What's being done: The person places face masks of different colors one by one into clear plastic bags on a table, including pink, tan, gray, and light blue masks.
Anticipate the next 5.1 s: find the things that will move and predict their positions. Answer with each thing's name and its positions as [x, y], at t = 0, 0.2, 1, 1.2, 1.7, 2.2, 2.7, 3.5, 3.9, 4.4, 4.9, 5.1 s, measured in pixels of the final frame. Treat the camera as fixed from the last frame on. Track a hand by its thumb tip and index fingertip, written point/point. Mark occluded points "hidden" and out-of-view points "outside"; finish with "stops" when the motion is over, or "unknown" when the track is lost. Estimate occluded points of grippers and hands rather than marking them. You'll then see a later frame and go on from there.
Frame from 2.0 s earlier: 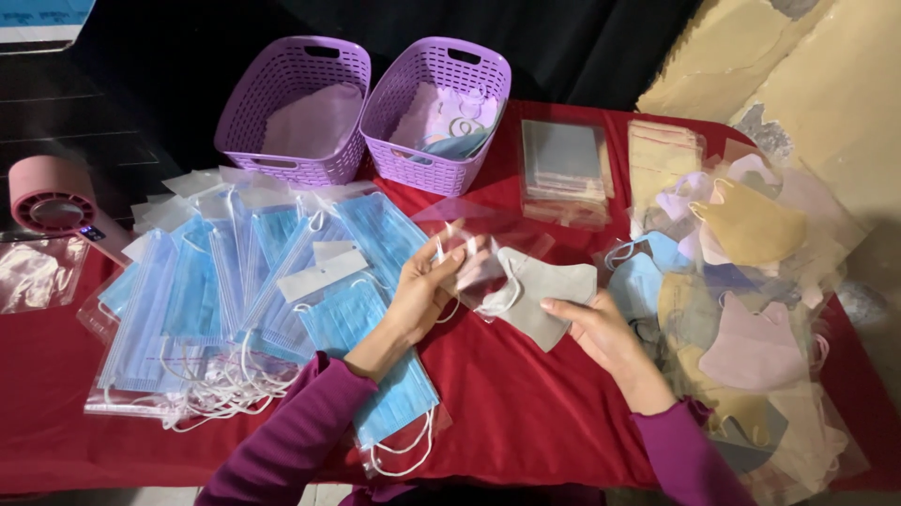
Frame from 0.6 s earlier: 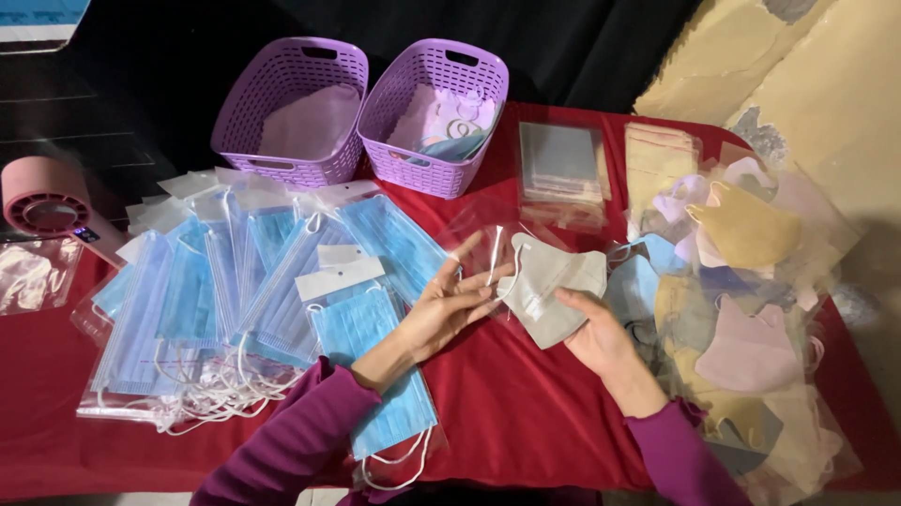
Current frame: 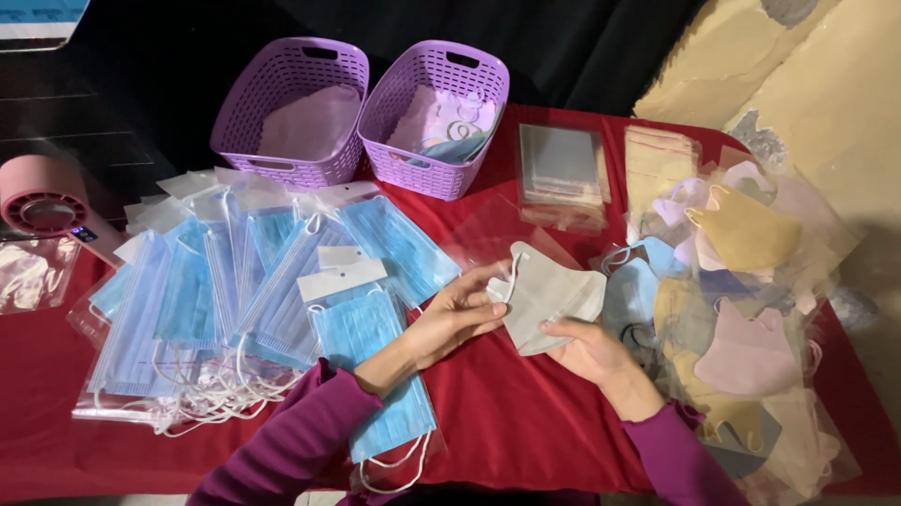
light gray face mask: [549, 298] [540, 293] [516, 283] [512, 291] [505, 276] [499, 271] [502, 274] [553, 242] [765, 247] [778, 310] [797, 407] [797, 407]
clear plastic bag: [510, 260] [509, 265] [504, 262] [496, 260] [501, 266] [498, 265] [503, 276] [555, 248] [770, 250] [783, 314] [802, 411] [802, 411]
light blue face mask: [453, 149] [453, 149] [453, 149] [453, 149] [453, 149] [453, 149] [453, 149] [453, 149] [453, 149] [453, 149] [464, 150] [448, 123]
left hand: [504, 308]/[506, 266] [497, 293]/[497, 262] [490, 285]/[481, 239] [488, 282]/[468, 228] [489, 286]/[470, 232] [491, 279]/[477, 235] [504, 296]/[500, 270] [463, 258]/[476, 246] [415, 229]/[429, 208] [396, 192]/[411, 171] [447, 157]/[440, 166] [432, 142]/[434, 143]
right hand: [542, 322]/[522, 292] [540, 304]/[539, 286] [547, 287]/[547, 277] [541, 293]/[542, 281] [537, 293]/[540, 287] [524, 302]/[526, 304] [532, 290]/[537, 287] [605, 261]/[609, 246] [834, 236]/[847, 243] [720, 292]/[722, 270] [660, 377]/[666, 344] [707, 386]/[715, 361]

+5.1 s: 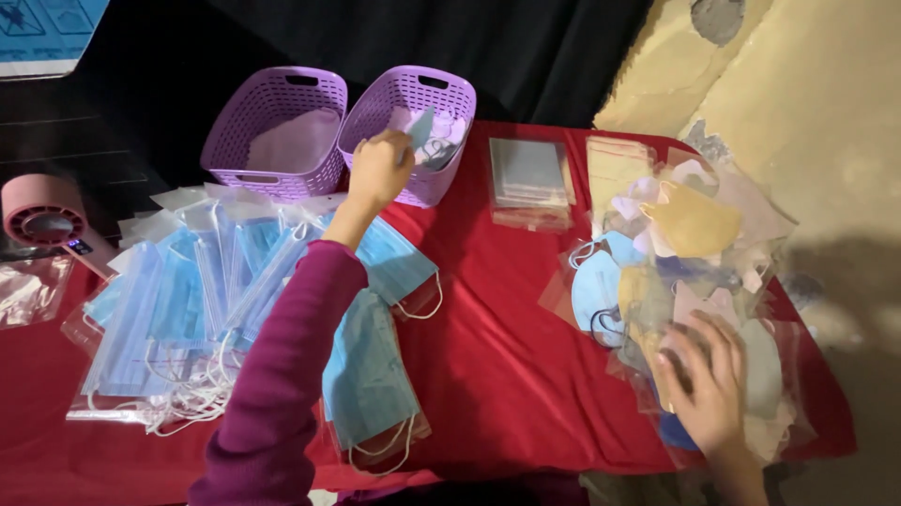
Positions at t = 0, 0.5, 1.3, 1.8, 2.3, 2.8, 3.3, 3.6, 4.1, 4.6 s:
light blue face mask: [418, 134] [448, 200] [421, 280] [427, 284] [427, 284] [427, 284] [427, 284] [419, 280] [485, 276] [487, 287]
clear plastic bag: hidden [526, 177] [526, 177] [524, 181] [464, 246] [437, 276] [410, 247] [421, 216] [447, 216] [462, 232]
left hand: [404, 151]/[407, 152] [421, 237]/[437, 225] [408, 330]/[410, 328] [407, 334]/[411, 329] [422, 245]/[430, 259] [436, 268]/[430, 246] [380, 238]/[373, 215] [391, 214]/[379, 191] [418, 214]/[408, 194] [435, 231]/[429, 205]
right hand: [663, 355]/[667, 331] [700, 371]/[700, 344] [535, 183]/[539, 171] [537, 184]/[535, 181] [486, 271]/[471, 254] [487, 297]/[473, 269] [457, 285]/[472, 272] [439, 274]/[449, 257] [505, 260]/[507, 250] [500, 267]/[496, 247]

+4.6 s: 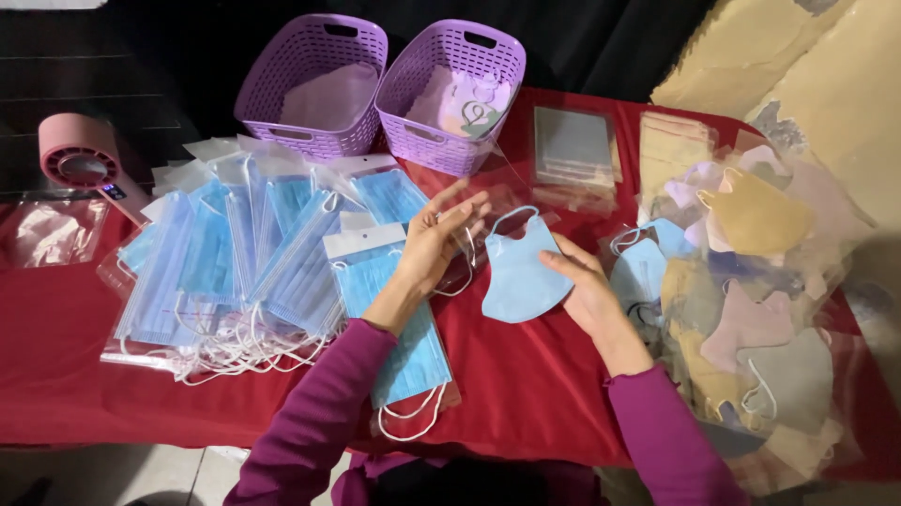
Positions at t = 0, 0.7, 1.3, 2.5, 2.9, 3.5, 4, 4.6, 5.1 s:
light blue face mask: [525, 275] [527, 329] [540, 289] [524, 324] [535, 290] [523, 286] [522, 284] [521, 274] [513, 261]
clear plastic bag: [504, 214] [505, 219] [497, 217] [495, 214] [488, 216] [503, 219] [517, 219] [516, 237] [498, 226]
left hand: [471, 208]/[467, 179] [480, 215]/[483, 191] [470, 212]/[470, 189] [468, 209]/[470, 188] [459, 203]/[462, 186] [481, 218]/[482, 191] [486, 223]/[489, 191] [511, 258]/[503, 201] [492, 234]/[481, 186]
right hand: [537, 252]/[534, 230] [530, 304]/[517, 279] [546, 264]/[537, 250] [519, 293]/[519, 275] [552, 259]/[557, 246] [541, 258]/[543, 244] [530, 267]/[530, 244] [542, 257]/[542, 242] [541, 252]/[542, 236]

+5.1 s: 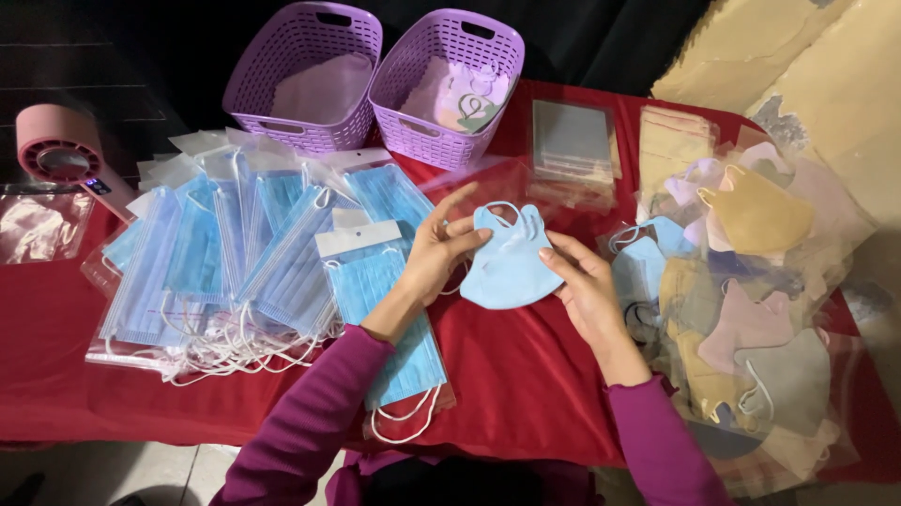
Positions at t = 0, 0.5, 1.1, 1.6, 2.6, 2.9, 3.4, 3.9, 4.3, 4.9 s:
light blue face mask: [511, 263] [509, 234] [513, 233] [517, 227] [514, 228] [501, 218] [525, 220] [688, 209] [765, 213] [754, 231]
clear plastic bag: [496, 225] [502, 219] [508, 209] [516, 210] [525, 224] [515, 221] [539, 219] [696, 212] [774, 216] [765, 231]
left hand: [490, 234]/[478, 184] [482, 230]/[466, 183] [486, 220]/[484, 195] [497, 237]/[483, 193] [510, 244]/[503, 217] [496, 232]/[487, 208] [490, 224]/[495, 228] [486, 230]/[502, 218] [473, 221]/[489, 212] [463, 216]/[478, 205]
right hand: [540, 252]/[541, 234] [533, 257]/[532, 250] [544, 250]/[543, 241] [549, 250]/[553, 247] [542, 251]/[548, 253] [602, 227]/[568, 226] [569, 238]/[581, 221] [751, 213]/[772, 206] [818, 242]/[870, 224] [758, 223]/[836, 185]

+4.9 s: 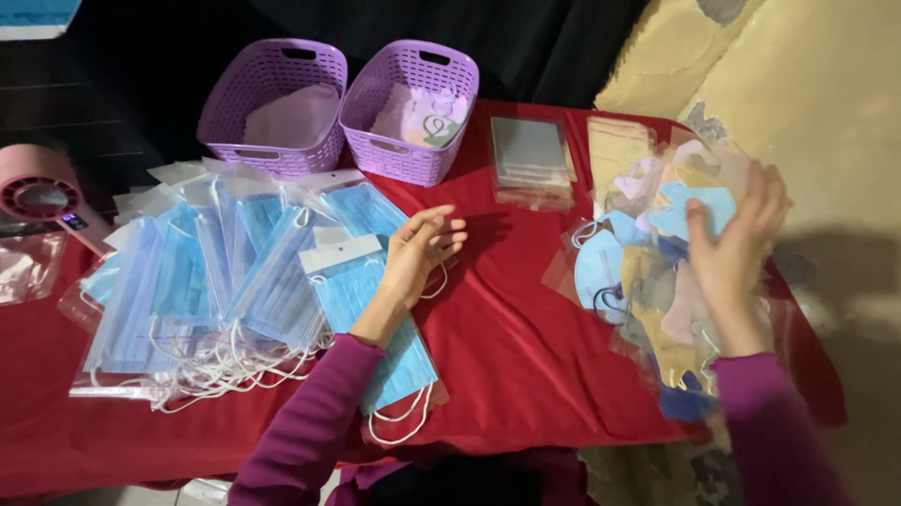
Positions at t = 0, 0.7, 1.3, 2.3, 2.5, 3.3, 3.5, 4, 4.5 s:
sage green face mask: [441, 132] [441, 132] [441, 132] [441, 132] [441, 132] [441, 132] [441, 132] [441, 132] [450, 173]
left hand: [440, 219]/[452, 209] [469, 273]/[475, 239] stops
right hand: [695, 204]/[750, 165] [481, 277]/[479, 247] [482, 276]/[473, 247] [482, 276]/[474, 247] [482, 276]/[473, 247] [482, 275]/[477, 247] [490, 263]/[488, 237] [493, 262]/[489, 236] [497, 262]/[496, 238]

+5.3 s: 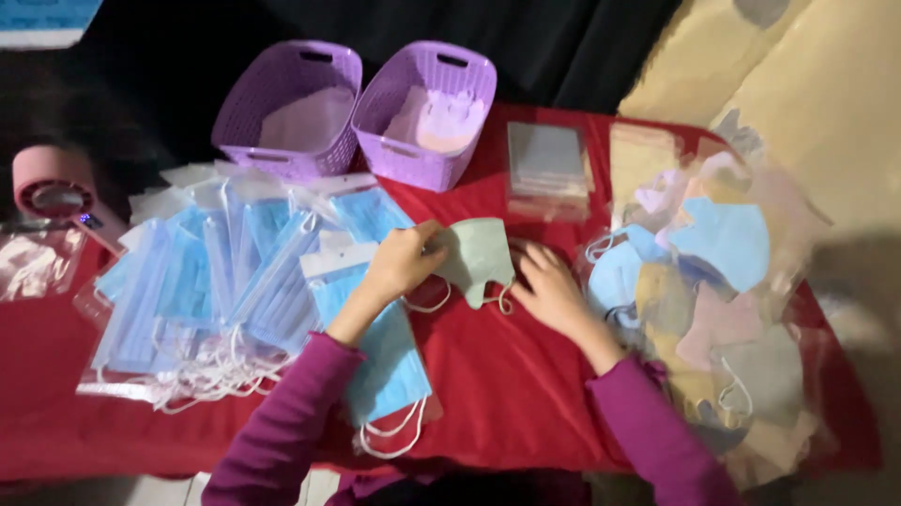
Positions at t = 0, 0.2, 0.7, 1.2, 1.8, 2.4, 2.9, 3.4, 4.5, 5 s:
sage green face mask: [476, 256] [468, 265] [466, 264] [470, 258] [470, 258] [482, 257] [482, 306] [475, 362] [509, 274] [511, 264]
clear plastic bag: [548, 166] [548, 166] [548, 166] [544, 164] [459, 233] [450, 228] [433, 226] [432, 227] [438, 224] [457, 225]
left hand: [441, 253]/[441, 238] [435, 263]/[437, 246] [434, 263]/[441, 243] [441, 250]/[438, 233] [446, 245]/[457, 222] [433, 231]/[439, 216] [423, 223]/[429, 209] [423, 222]/[427, 210] [438, 225]/[439, 204] [456, 250]/[458, 224]
right hand: [509, 280]/[507, 253] [526, 257]/[514, 239] [547, 182]/[551, 162] [558, 160]/[559, 158] [499, 260]/[497, 237] [496, 274]/[498, 266] [485, 295]/[493, 251] [478, 355]/[464, 316] [528, 261]/[535, 249] [526, 255]/[535, 244]

